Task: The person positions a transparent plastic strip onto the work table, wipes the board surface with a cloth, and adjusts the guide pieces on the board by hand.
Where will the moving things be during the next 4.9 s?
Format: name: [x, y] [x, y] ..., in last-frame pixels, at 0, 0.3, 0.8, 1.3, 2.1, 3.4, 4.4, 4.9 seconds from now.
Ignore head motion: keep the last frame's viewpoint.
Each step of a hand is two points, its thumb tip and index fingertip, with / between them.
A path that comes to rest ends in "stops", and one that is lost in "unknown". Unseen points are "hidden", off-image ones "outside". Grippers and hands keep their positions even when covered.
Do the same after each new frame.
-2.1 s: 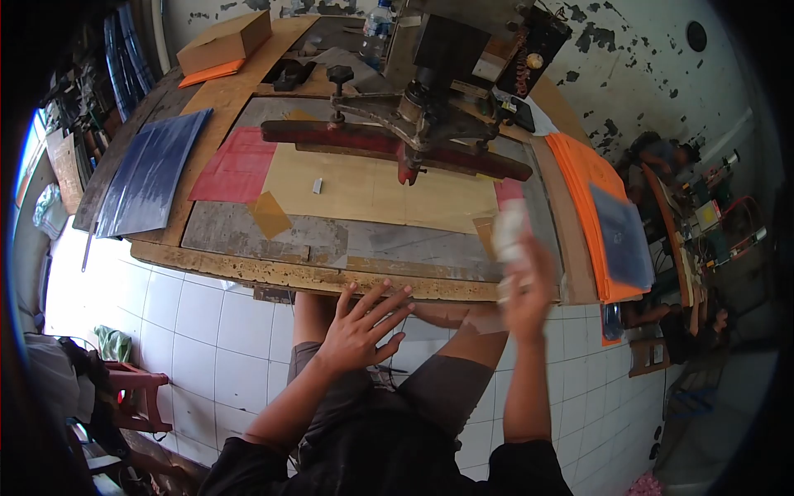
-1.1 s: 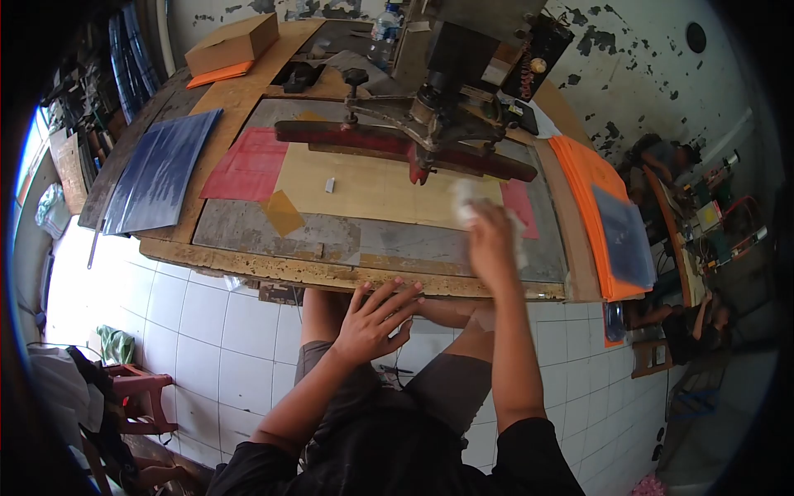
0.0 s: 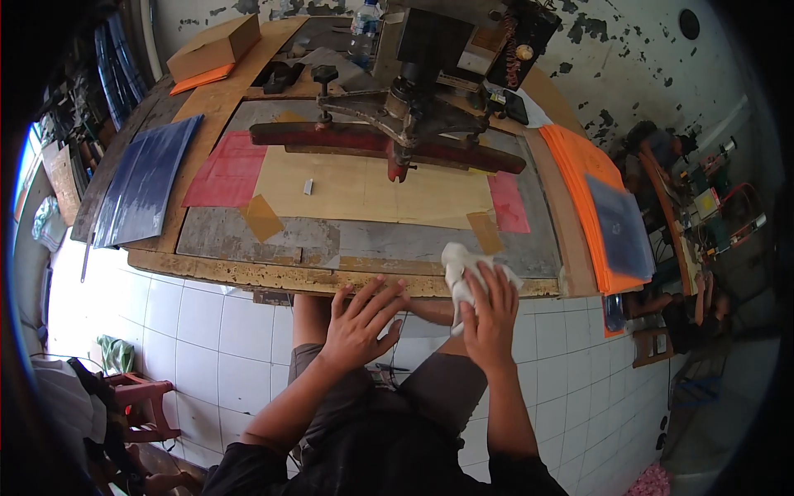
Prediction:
white cloth: [471, 275] [478, 223] [434, 223] [429, 251] [510, 254] [430, 284] [561, 253] [570, 264]
large transparent plastic sheet: [419, 273] [419, 246] [412, 248] [408, 251] [420, 263] [416, 266] [420, 265] [398, 266]
left hand: [396, 320]/[403, 296] [409, 292]/[410, 254] [402, 276]/[381, 209] [403, 276]/[382, 206] [396, 268]/[397, 231] [401, 271]/[407, 238] [392, 302]/[391, 256] [336, 320]/[340, 298]
right hand: [464, 299]/[470, 270] [472, 241]/[476, 213] [427, 249]/[419, 223] [423, 266]/[412, 241] [499, 274]/[505, 249] [423, 313]/[423, 284] [552, 262]/[560, 238] [462, 242]/[465, 206]

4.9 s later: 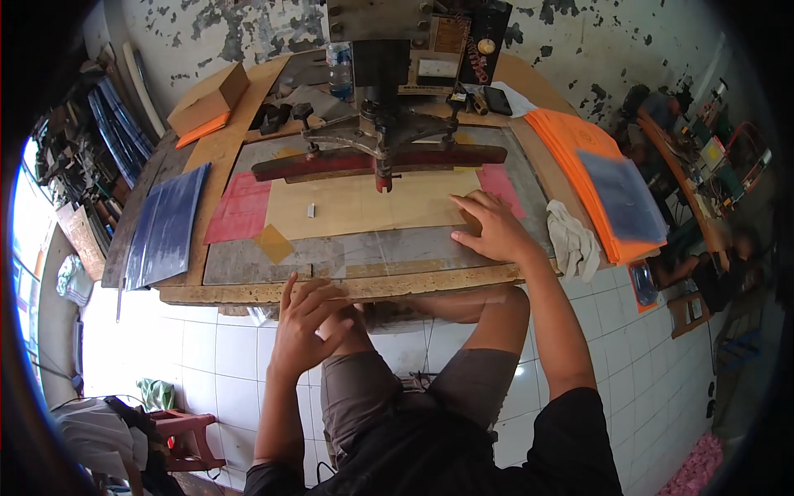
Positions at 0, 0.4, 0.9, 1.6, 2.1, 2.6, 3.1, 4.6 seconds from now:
large transparent plastic sheet: [397, 267] [403, 272] [399, 261] [396, 246] [397, 246] [394, 246] stops
left hand: [347, 322]/[347, 301] [350, 264]/[344, 234] [356, 262]/[354, 239] [330, 235]/[319, 224] [328, 241]/[322, 211] [332, 242]/[310, 203] stops
right hand: [456, 235]/[453, 202] [463, 248]/[461, 230] [468, 252]/[457, 237] [476, 229]/[482, 215] [479, 235]/[481, 208] [483, 230]/[494, 197] [484, 231]/[494, 216] [485, 230]/[485, 226]

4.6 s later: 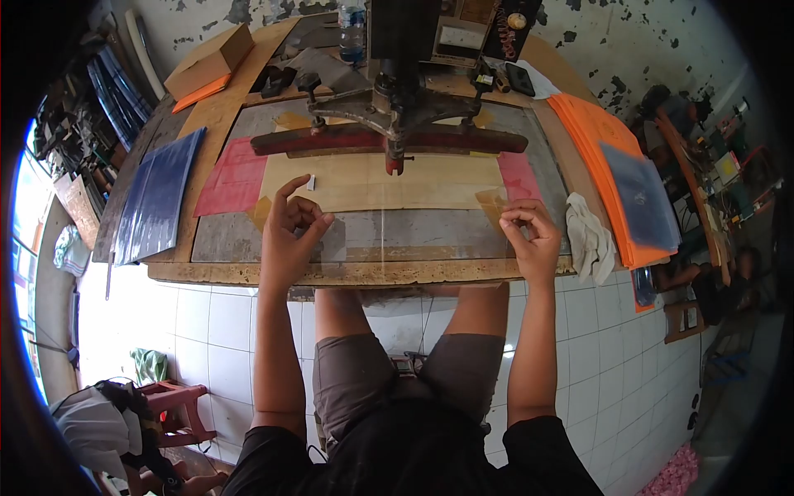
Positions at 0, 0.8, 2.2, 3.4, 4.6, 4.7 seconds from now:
large transparent plastic sheet: [403, 236] [550, 203] [646, 197] [669, 216] hidden hidden
small clear plastic pieces: [328, 241] [333, 240] [332, 241] [331, 240] [501, 246] [501, 250]
left hand: [329, 219]/[308, 177] [327, 217]/[316, 180] [328, 215]/[320, 184] [318, 212]/[318, 192] [195, 153]/[187, 144] [194, 151]/[187, 143]
right hand: [502, 221]/[504, 217] [594, 218]/[597, 198] [636, 212]/[645, 205] [508, 241]/[520, 224] [522, 240]/[522, 225] [524, 242]/[523, 227]

